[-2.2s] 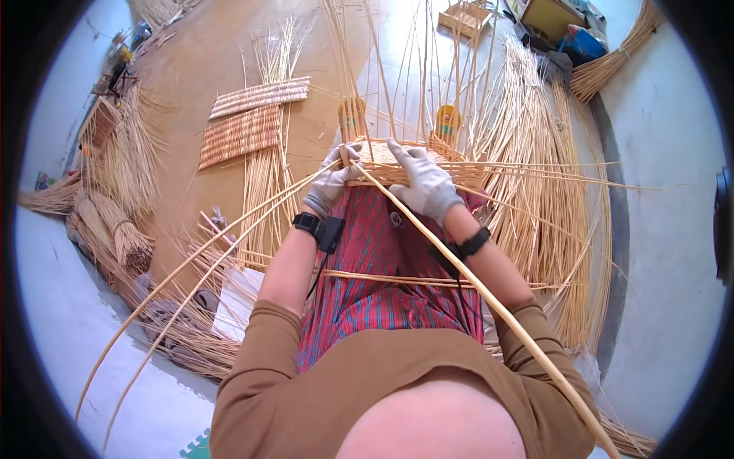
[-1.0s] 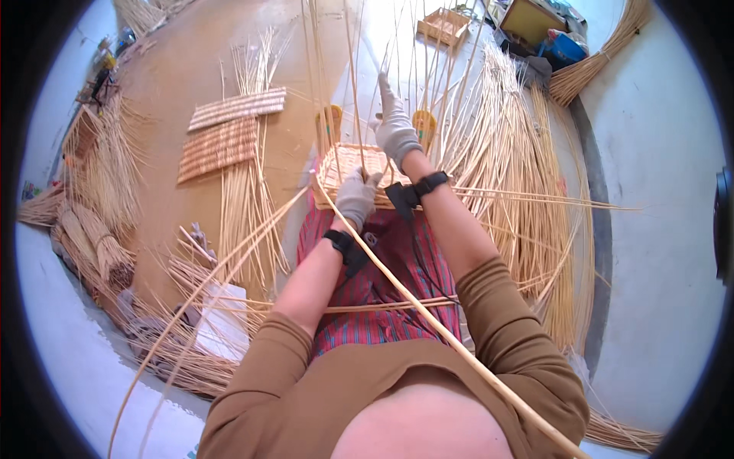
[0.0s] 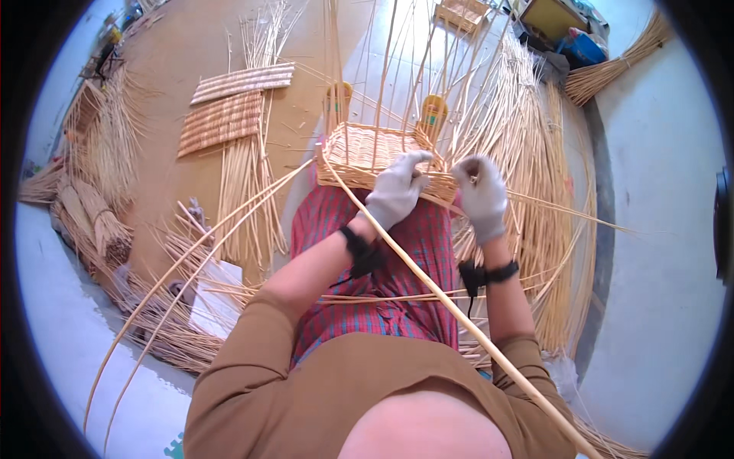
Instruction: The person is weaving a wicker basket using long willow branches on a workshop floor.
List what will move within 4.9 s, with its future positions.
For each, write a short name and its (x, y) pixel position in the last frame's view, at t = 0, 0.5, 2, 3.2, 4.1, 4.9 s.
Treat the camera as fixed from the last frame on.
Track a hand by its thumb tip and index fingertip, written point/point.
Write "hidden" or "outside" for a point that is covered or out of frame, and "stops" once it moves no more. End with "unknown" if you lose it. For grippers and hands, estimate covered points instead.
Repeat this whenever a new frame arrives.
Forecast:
left hand: (424, 177)/(423, 167) (366, 159)/(360, 155) (420, 166)/(408, 145) (339, 173)/(323, 147) (339, 174)/(337, 160) (341, 162)/(337, 155)
right hand: (451, 178)/(461, 174) (423, 163)/(424, 157) (439, 197)/(435, 196) (292, 146)/(298, 146) (427, 172)/(424, 170) (349, 103)/(335, 71)

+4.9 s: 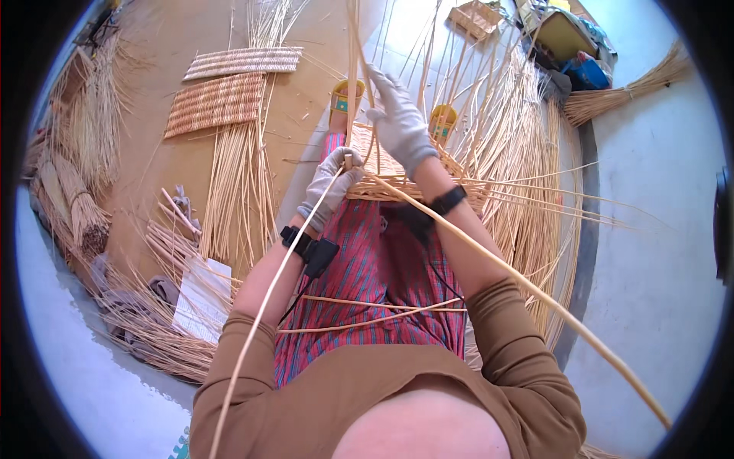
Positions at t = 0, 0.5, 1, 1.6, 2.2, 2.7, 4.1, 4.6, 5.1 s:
left hand: (362, 170)/(359, 162) (365, 167)/(361, 161) (363, 167)/(360, 159) (360, 176)/(358, 160) (405, 166)/(400, 158) (408, 158)/(398, 164) (417, 192)/(427, 164) (417, 186)/(432, 168) (384, 182)/(404, 155)
right hand: (379, 106)/(373, 69) (378, 111)/(362, 70) (375, 93)/(375, 49) (380, 172)/(381, 167) (475, 180)/(480, 178) (442, 95)/(449, 66) (443, 191)/(467, 162) (429, 193)/(443, 170) (411, 189)/(418, 155)

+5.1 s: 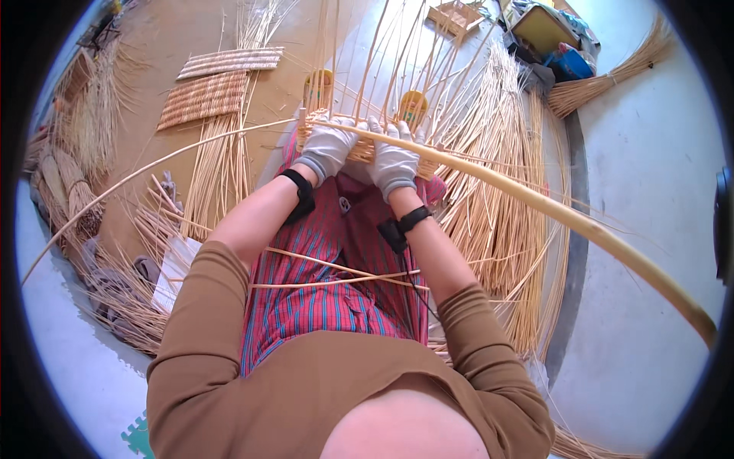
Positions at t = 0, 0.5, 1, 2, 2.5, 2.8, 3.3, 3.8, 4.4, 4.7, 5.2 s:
small blue and white tape measure: (345, 204) (345, 204) (345, 204) (345, 204) (357, 208) (366, 211) (382, 217) (424, 197) (445, 138) (462, 155) (459, 162)
left hand: (344, 153)/(361, 126) (304, 144)/(309, 130) (313, 129)/(308, 136) (310, 116)/(319, 131) (293, 127)/(305, 141) (298, 170)/(301, 179) (367, 215)/(369, 214) (305, 181)/(310, 180) (296, 123)/(302, 116) (292, 118)/(296, 111) (279, 130)/(280, 129)
right hand: (369, 157)/(374, 124) (426, 130)/(442, 126) (432, 153)/(436, 161) (420, 150)/(423, 146) (340, 212)/(341, 211) (343, 198)/(343, 191) (363, 228)/(378, 207) (410, 188)/(408, 187) (426, 133)/(437, 137) (451, 153)/(460, 156) (444, 163)/(454, 162)

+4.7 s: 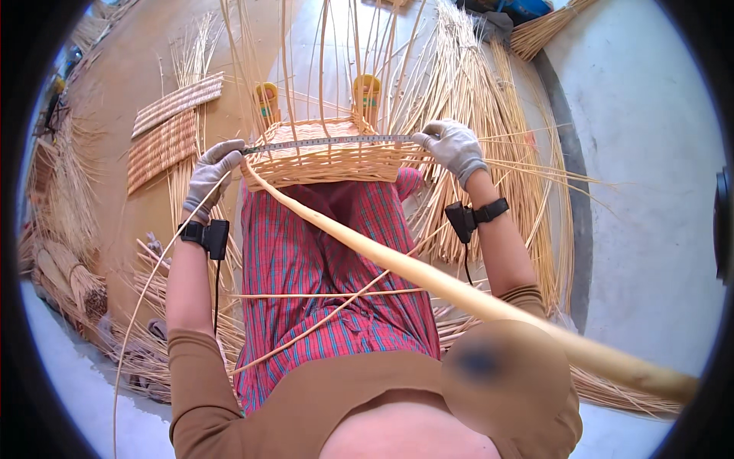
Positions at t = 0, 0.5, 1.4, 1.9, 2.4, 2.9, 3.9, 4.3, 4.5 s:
small blue and white tape measure: (427, 138) (425, 147) (392, 281) stops
left hand: (238, 153)/(241, 144) (230, 169)/(232, 166) (391, 184)/(395, 137) (334, 141)/(337, 134) (431, 123)/(430, 88) (265, 173)/(254, 160) (289, 188)/(290, 148) (333, 178)/(351, 139) (338, 180)/(354, 145)
right hand: (414, 138)/(426, 137) (407, 154)/(420, 147) (455, 151)/(458, 148) (383, 116)/(393, 98) (380, 133)/(396, 117) (288, 173)/(289, 161) (364, 113)/(369, 94) (390, 87)/(403, 58) (441, 155)/(440, 151)

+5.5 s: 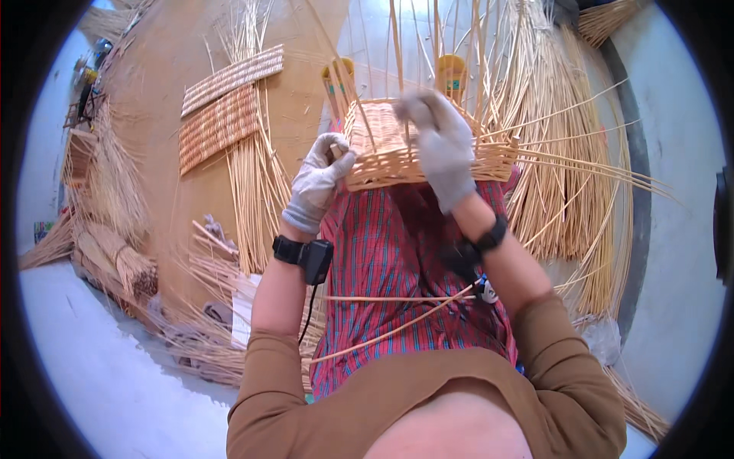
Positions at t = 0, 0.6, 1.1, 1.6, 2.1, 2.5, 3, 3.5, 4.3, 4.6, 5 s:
rectangular wicker basket with long upright stakes: (413, 145) (410, 144) (418, 144) (418, 148) (415, 146) (426, 142) (469, 209) (446, 167) (528, 256) (490, 233) (411, 139)
left hand: (350, 154)/(345, 144) (351, 145)/(334, 130) (411, 132)/(401, 132) (472, 183)/(482, 121) (465, 171)/(484, 137) (346, 163)/(342, 146) (516, 344)/(546, 297) (238, 139)/(221, 126) (178, 237)/(194, 236) (163, 284)/(169, 260) (274, 145)/(276, 134)
right hand: (409, 108)/(399, 102) (492, 145)/(485, 138) (476, 90)/(475, 75) (518, 131)/(526, 138) (489, 169)/(496, 125) (488, 184)/(500, 145) (542, 287)/(552, 264) (544, 258)/(541, 256) (677, 224)/(651, 232) (662, 186)/(638, 180) (527, 107)/(517, 115)

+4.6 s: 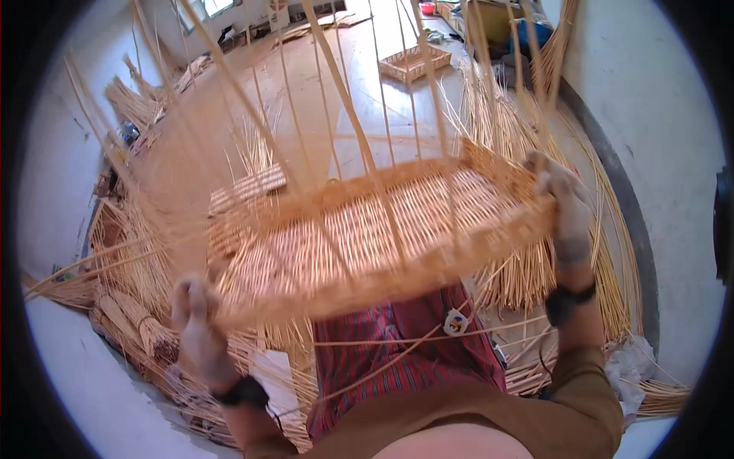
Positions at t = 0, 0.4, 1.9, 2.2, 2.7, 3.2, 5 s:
rectangular wicker basket with long upright stakes: (373, 241) (381, 223) (425, 278) (403, 262) (379, 199) (374, 180) (381, 223)
loose thin willow rod: (396, 358) (396, 358) (396, 358) (396, 358) (396, 358) (396, 358) (437, 288)
left hand: (200, 290)/(206, 280) (282, 238)/(283, 230) (379, 363)/(382, 346) (347, 357)/(343, 341) (336, 219)/(334, 199) (335, 191)/(328, 178) (390, 312)/(395, 290)
right hand: (555, 169)/(535, 179) (469, 174)/(464, 184) (496, 298)/(503, 269) (450, 341)/(457, 313) (418, 197)/(424, 174) (404, 174)/(428, 157) (452, 286)/(446, 279)

